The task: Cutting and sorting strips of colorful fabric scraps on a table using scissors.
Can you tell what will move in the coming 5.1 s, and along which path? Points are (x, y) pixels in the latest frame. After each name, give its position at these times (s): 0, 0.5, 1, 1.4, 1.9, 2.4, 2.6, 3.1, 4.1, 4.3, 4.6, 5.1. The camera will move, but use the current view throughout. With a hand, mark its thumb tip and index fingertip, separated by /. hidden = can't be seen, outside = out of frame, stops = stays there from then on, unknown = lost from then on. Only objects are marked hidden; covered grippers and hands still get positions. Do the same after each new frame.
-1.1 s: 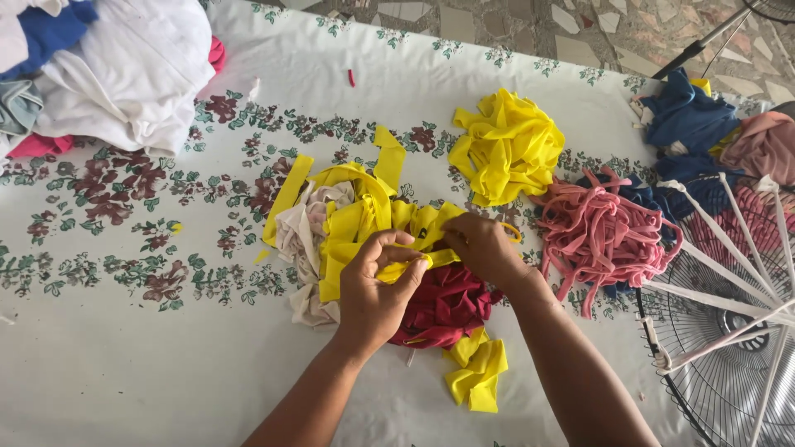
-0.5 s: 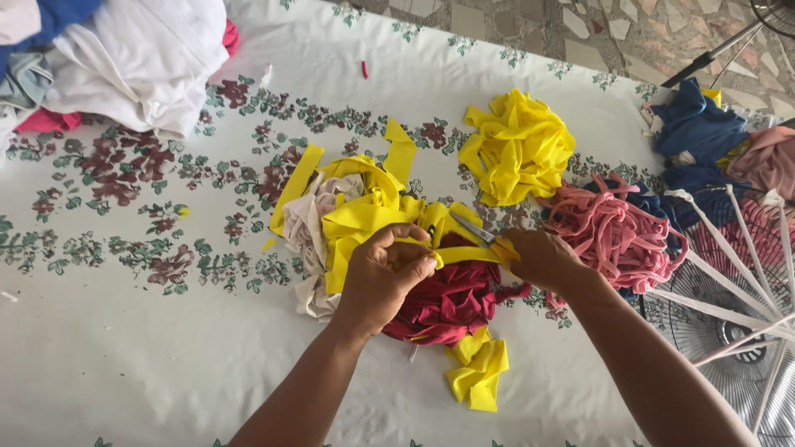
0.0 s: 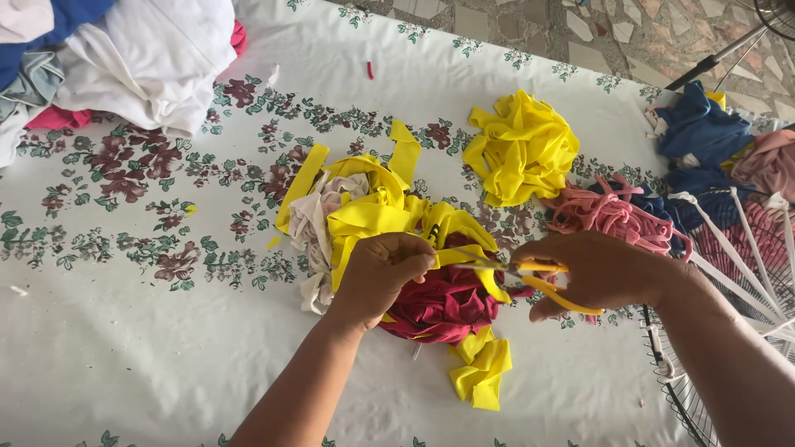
yellow-handled scissors: (517, 267) (515, 270) (518, 278) (519, 283) (497, 279) (495, 274) (494, 274) (494, 274) (500, 243) (462, 251) (478, 245) (487, 238)
long yellow fabric strip: (462, 255) (464, 253) (462, 254) (461, 254) (464, 255) (465, 254) (465, 254) (464, 255) (454, 256) (441, 253) stops
left hand: (427, 265)/(431, 256) (430, 270)/(435, 237) (435, 279)/(439, 236) (435, 281)/(439, 236) (442, 285)/(439, 217) (438, 280)/(435, 215) (437, 280)/(433, 215) (438, 279)/(432, 216) (422, 252)/(404, 209) (425, 256)/(405, 217) (432, 258)/(408, 215) (443, 272)/(437, 253)
right hand: (542, 320)/(521, 268) (550, 275)/(515, 278) (548, 306)/(530, 289) (551, 298)/(528, 293) (524, 312)/(506, 281) (517, 281)/(505, 271) (523, 282)/(505, 274) (522, 298)/(509, 282) (492, 271)/(492, 236) (434, 274)/(453, 238) (438, 262)/(456, 235) (448, 255)/(467, 234)

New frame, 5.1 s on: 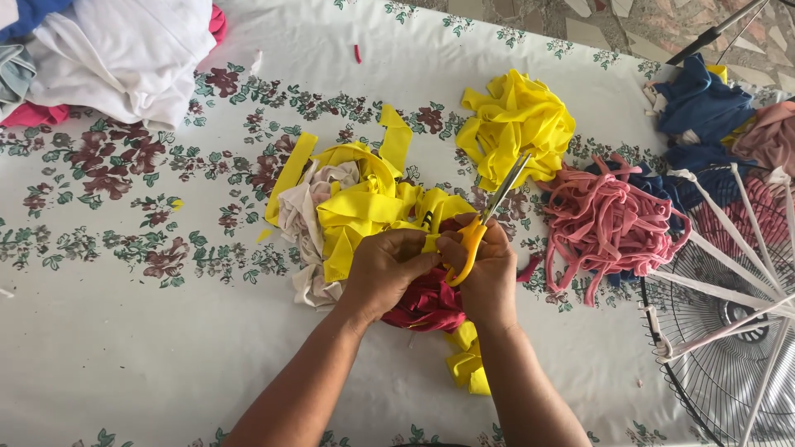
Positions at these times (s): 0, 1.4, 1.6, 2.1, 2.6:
yellow-handled scissors: (479, 223) (484, 235) (483, 222) (488, 212) (449, 142)
long yellow fabric strip: (432, 243) (441, 240) (434, 243) (375, 233) (428, 246)
left hand: (436, 260)/(430, 241) (441, 261)/(437, 254) (439, 247)/(438, 249) (250, 167)/(258, 176) (378, 216)/(372, 213)
right hand: (440, 242)/(459, 219) (447, 251)/(467, 229) (436, 241)/(439, 225) (453, 240)/(452, 220) (439, 141)/(435, 111)

